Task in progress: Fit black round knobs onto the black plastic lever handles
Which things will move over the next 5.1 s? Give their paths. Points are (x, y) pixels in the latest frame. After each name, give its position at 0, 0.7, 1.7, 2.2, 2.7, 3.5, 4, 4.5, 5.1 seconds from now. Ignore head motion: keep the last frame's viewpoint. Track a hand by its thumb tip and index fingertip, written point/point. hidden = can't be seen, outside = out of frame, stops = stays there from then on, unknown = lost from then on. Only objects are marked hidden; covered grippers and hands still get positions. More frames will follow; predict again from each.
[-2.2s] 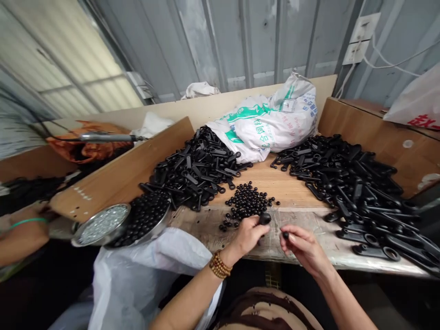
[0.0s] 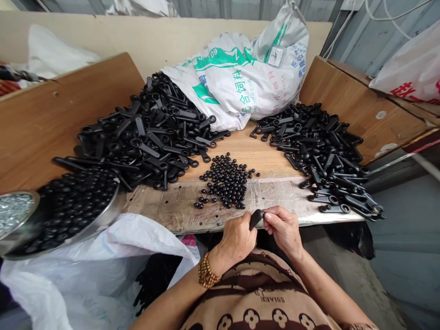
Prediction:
black plastic lever handle: (255, 219) (272, 209) (283, 214) (283, 217) (317, 204) (357, 168) hidden hidden hidden
black round knob: (265, 215) (289, 206) (302, 212) (298, 215) (336, 208) hidden hidden hidden hidden
left hand: (249, 225)/(252, 223) (265, 212)/(272, 213) (280, 216)/(285, 219) (279, 217)/(280, 220) (282, 218)/(283, 193) unknown
right hand: (266, 215)/(265, 216) (292, 207)/(283, 205) (306, 213)/(296, 209) (298, 217)/(291, 213) (338, 209)/(330, 206) (363, 173)/(362, 170) (277, 193)/(272, 188) (256, 175)/(256, 176) (261, 175)/(259, 179)

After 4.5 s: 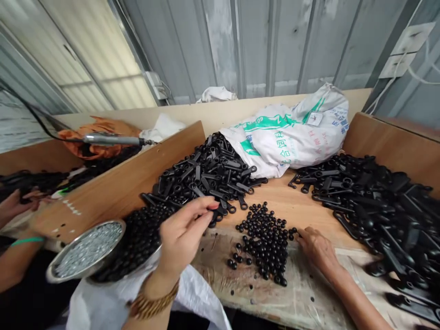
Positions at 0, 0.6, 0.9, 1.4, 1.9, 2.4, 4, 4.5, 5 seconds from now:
black plastic lever handle: hidden (261, 179) (267, 183) (290, 237) (298, 271) (299, 276) outside (435, 305) (433, 306)
black round knob: hidden (303, 235) (309, 228) (324, 256) (336, 292) (325, 293) outside hidden hidden
right hand: (299, 236)/(298, 236) (306, 238)/(303, 241) (310, 232)/(305, 228) (330, 261)/(319, 247) (345, 297)/(329, 282) (332, 296)/(318, 284) outside outside outside

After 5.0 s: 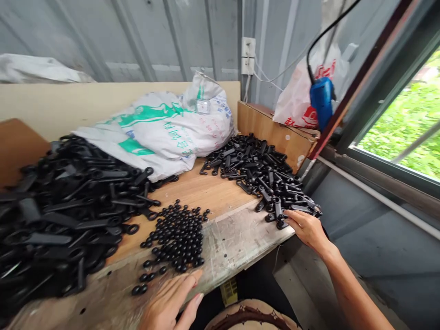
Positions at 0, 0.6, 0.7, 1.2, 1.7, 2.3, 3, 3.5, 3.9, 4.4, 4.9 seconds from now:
black plastic lever handle: hidden hidden hidden (156, 191) (161, 228) (169, 270) (183, 278) (193, 305) (189, 281) (184, 275) (199, 267)
black round knob: hidden hidden hidden (209, 202) (204, 223) (205, 255) (212, 277) (209, 291) (210, 271) (206, 271) (209, 264)
left hand: (198, 293)/(204, 274) (117, 256)/(128, 254) (124, 236)/(136, 233) (161, 194)/(163, 195) (147, 221)/(156, 219) (170, 246)/(178, 238) (165, 276)/(187, 264) (202, 314)/(213, 309) (205, 273)/(209, 280) (203, 273)/(205, 270) (200, 270)/(208, 260)
right hand: (290, 220)/(285, 215) (211, 215)/(205, 214) (210, 214)/(205, 214) (209, 206)/(207, 205) (207, 223)/(200, 222) (208, 254)/(200, 253) (217, 273)/(207, 280) (214, 293)/(209, 301) (212, 272)/(208, 271) (208, 277)/(201, 276) (211, 267)/(206, 259)

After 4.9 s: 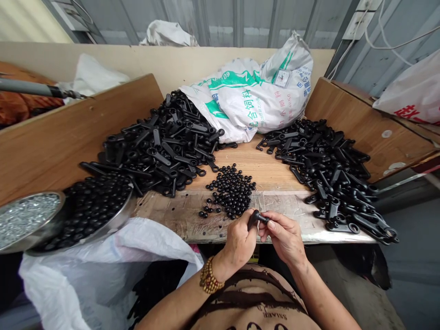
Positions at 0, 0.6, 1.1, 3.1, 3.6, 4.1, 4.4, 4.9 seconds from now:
black plastic lever handle: (252, 220) (255, 222) (261, 224) (324, 192) hidden hidden hidden hidden
right hand: (268, 224)/(264, 216) (270, 226)/(265, 218) (277, 226)/(271, 222) (327, 198)/(328, 201) (357, 212)/(349, 209) (284, 213)/(278, 212) (262, 190)/(255, 187) (256, 185)/(254, 187)

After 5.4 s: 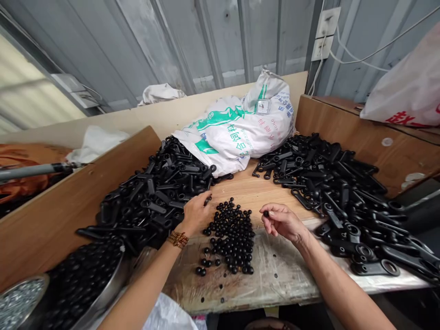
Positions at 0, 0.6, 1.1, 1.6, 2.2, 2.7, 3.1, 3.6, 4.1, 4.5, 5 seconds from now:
black plastic lever handle: (208, 200) (227, 262) (238, 290) (235, 281) (246, 275) (253, 271) (260, 274) (305, 297) (344, 324) (389, 255) (374, 250)
black round knob: (266, 214) (251, 265) (260, 279) (265, 273) (262, 276) (265, 277) (270, 280) (323, 308) hidden hidden hidden
left hand: (209, 202)/(212, 195) (213, 276)/(210, 271) (242, 326)/(243, 288) (244, 293)/(246, 283) (250, 284)/(255, 281) (250, 277)/(255, 261) (251, 284)/(257, 262) (292, 297)/(302, 283) (331, 325)/(349, 295) (323, 283)/(316, 249) (281, 290)/(281, 263)
right hand: (269, 214)/(262, 213) (256, 268)/(248, 257) (264, 285)/(259, 274) (266, 276)/(262, 269) (265, 281)/(260, 271) (268, 278)/(263, 276) (272, 279)/(268, 281) (320, 310)/(317, 314) outside (409, 276)/(410, 294) (395, 261)/(396, 271)

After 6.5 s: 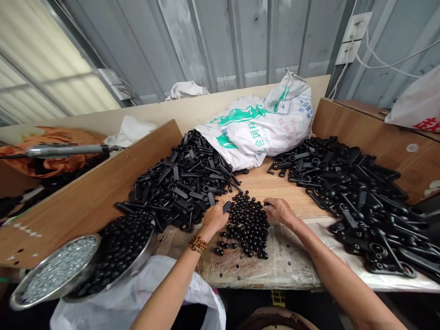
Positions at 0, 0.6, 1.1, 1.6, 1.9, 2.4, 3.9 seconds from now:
black plastic lever handle: (226, 208) (257, 235) (263, 241) (272, 242) (285, 247) hidden hidden
black round knob: (265, 204) (285, 237) (280, 244) (287, 249) (305, 254) hidden hidden
left hand: (225, 215)/(228, 206) (263, 249)/(267, 240) (264, 248)/(270, 243) (269, 250)/(271, 242) (275, 249)/(280, 244) unknown
right hand: (265, 207)/(263, 208) (290, 239)/(281, 233) (284, 246)/(276, 240) (288, 246)/(282, 249) (305, 253)/(301, 256) (309, 247)/(303, 234) unknown

